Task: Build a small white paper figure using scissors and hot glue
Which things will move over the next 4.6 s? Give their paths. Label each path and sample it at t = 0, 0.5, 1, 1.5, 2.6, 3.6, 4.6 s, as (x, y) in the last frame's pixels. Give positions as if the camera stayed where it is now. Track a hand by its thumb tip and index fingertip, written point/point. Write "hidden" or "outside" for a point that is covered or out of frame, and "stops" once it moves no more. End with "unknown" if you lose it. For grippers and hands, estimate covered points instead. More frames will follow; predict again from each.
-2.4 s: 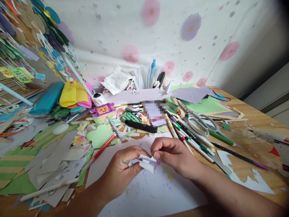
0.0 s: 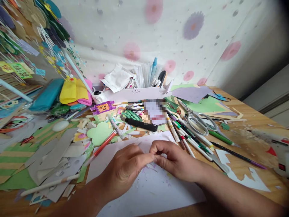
small white folded paper figure: (151, 164) (139, 152) (129, 149) (122, 141) (119, 140) (120, 141) (125, 148)
large silver scissors: (196, 119) (188, 109) (194, 113) (197, 105) (153, 139) (152, 141) (153, 145)
left hand: (143, 161)/(156, 157) (133, 152)/(141, 152) (122, 150)/(132, 150) (122, 145)/(121, 138) (120, 143)/(120, 134) (122, 142)/(124, 134) (124, 152)/(122, 153)
right hand: (149, 158)/(155, 162) (185, 116)/(184, 115) (199, 117)/(199, 110) (196, 116)/(198, 103) (168, 148)/(158, 128) (165, 148)/(157, 131) (164, 150)/(158, 130)

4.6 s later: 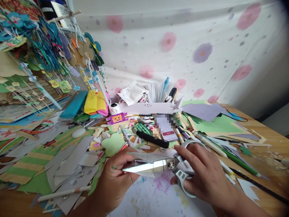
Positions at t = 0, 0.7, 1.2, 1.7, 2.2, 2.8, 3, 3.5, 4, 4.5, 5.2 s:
small white folded paper figure: (142, 163) (143, 161) (139, 161) (142, 163) (144, 159) (149, 164) (154, 166) (161, 169) (159, 178) (160, 179) (158, 175)
large silver scissors: (172, 165) (182, 151) (171, 162) (170, 162) (191, 139) (214, 131) (222, 137) stops
left hand: (142, 168)/(140, 168) (139, 163)/(143, 156) (139, 164)/(142, 160) (141, 166)/(144, 160) (143, 164)/(144, 158) (145, 171)/(147, 164) (149, 172)/(153, 169) (155, 176)/(164, 173) (156, 172)/(157, 172) (152, 172)/(158, 174) (159, 179)/(159, 174)
right hand: (180, 171)/(175, 148) (182, 164)/(182, 142) (179, 173)/(173, 148) (182, 169)/(171, 149) (190, 145)/(191, 130) (213, 133)/(215, 129) (191, 139)/(188, 140) (168, 165)/(171, 170) (167, 175)/(164, 177) (170, 165)/(169, 171) (165, 174)/(166, 179)

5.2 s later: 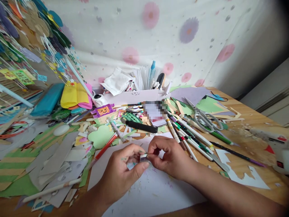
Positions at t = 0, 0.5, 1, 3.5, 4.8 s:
small white folded paper figure: (144, 159) (145, 160) (147, 155) (136, 146) (138, 148)
white hot glue gun with red trigger: (277, 143) (277, 143) (277, 143) hidden (169, 152)
left hand: (146, 161)/(146, 157) (140, 154)/(142, 160) (143, 161)/(148, 150) (133, 150)/(136, 145) (130, 151)/(142, 150)
right hand: (151, 156)/(151, 161) (150, 156)/(152, 157) (152, 146)/(155, 149) unknown

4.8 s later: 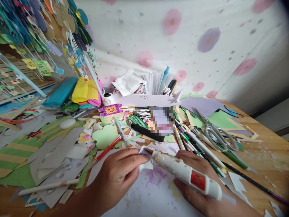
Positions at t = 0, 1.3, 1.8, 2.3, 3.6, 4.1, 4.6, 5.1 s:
small white folded paper figure: (145, 158) (145, 156) (143, 154) (142, 152) (146, 158) (152, 168) (152, 167) (145, 159)
white hot glue gun with red trigger: (187, 174) (187, 172) (188, 172) (191, 172) outside stops
left hand: (137, 159)/(149, 161) (133, 157)/(147, 157) (132, 156)/(144, 155) (130, 156)/(143, 154) (136, 161)/(147, 158) (138, 170)/(155, 172) (137, 170)/(155, 171) (136, 163)/(146, 160)
right hand: (180, 175)/(181, 184) (179, 175)/(180, 183) (179, 176)/(176, 182) (185, 180)/(185, 185) unknown

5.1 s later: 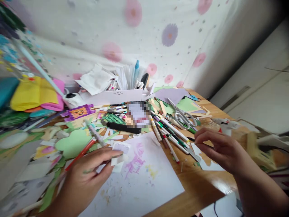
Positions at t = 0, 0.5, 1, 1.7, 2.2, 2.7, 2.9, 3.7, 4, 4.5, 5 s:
small white folded paper figure: (120, 155) (122, 155) (124, 158) (121, 157) (126, 162) (130, 168) (130, 169) (131, 174) (127, 170) (126, 167) (126, 167)
left hand: (110, 161)/(120, 155) (111, 163)/(119, 154) (114, 162)/(125, 157) (111, 164)/(121, 156) (112, 170)/(125, 165) (116, 174)/(131, 170) (114, 175)/(132, 172) (114, 178)/(133, 175) (110, 175)/(129, 170) (108, 173)/(127, 167) (109, 173)/(127, 167)
right hand: (196, 145)/(196, 149) (206, 148)/(206, 151) (182, 151)/(176, 146) (201, 141)/(206, 143) (135, 140)/(133, 143) (127, 156)/(131, 157) (126, 160)/(131, 160) (127, 161)/(134, 162) (129, 160)/(135, 162) (130, 158)/(136, 164) (129, 165)/(136, 164)

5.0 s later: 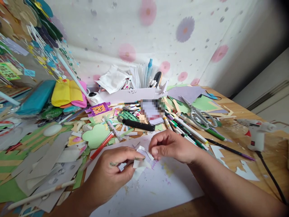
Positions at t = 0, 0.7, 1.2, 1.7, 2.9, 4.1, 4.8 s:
small white folded paper figure: (144, 159) (146, 166) (146, 164) (140, 154) (139, 155) (135, 149) (135, 147)
left hand: (128, 163)/(145, 160) (132, 167)/(148, 167) (134, 164)/(147, 166) (130, 155)/(138, 155) (131, 149)/(133, 137) (120, 144)/(127, 140) (130, 146)/(127, 143)
right hand: (148, 157)/(153, 158) (141, 157)/(149, 156) (140, 159)/(146, 149) (157, 142)/(154, 144) (145, 148)/(149, 151) (138, 158)/(147, 158) (143, 147)/(148, 149)

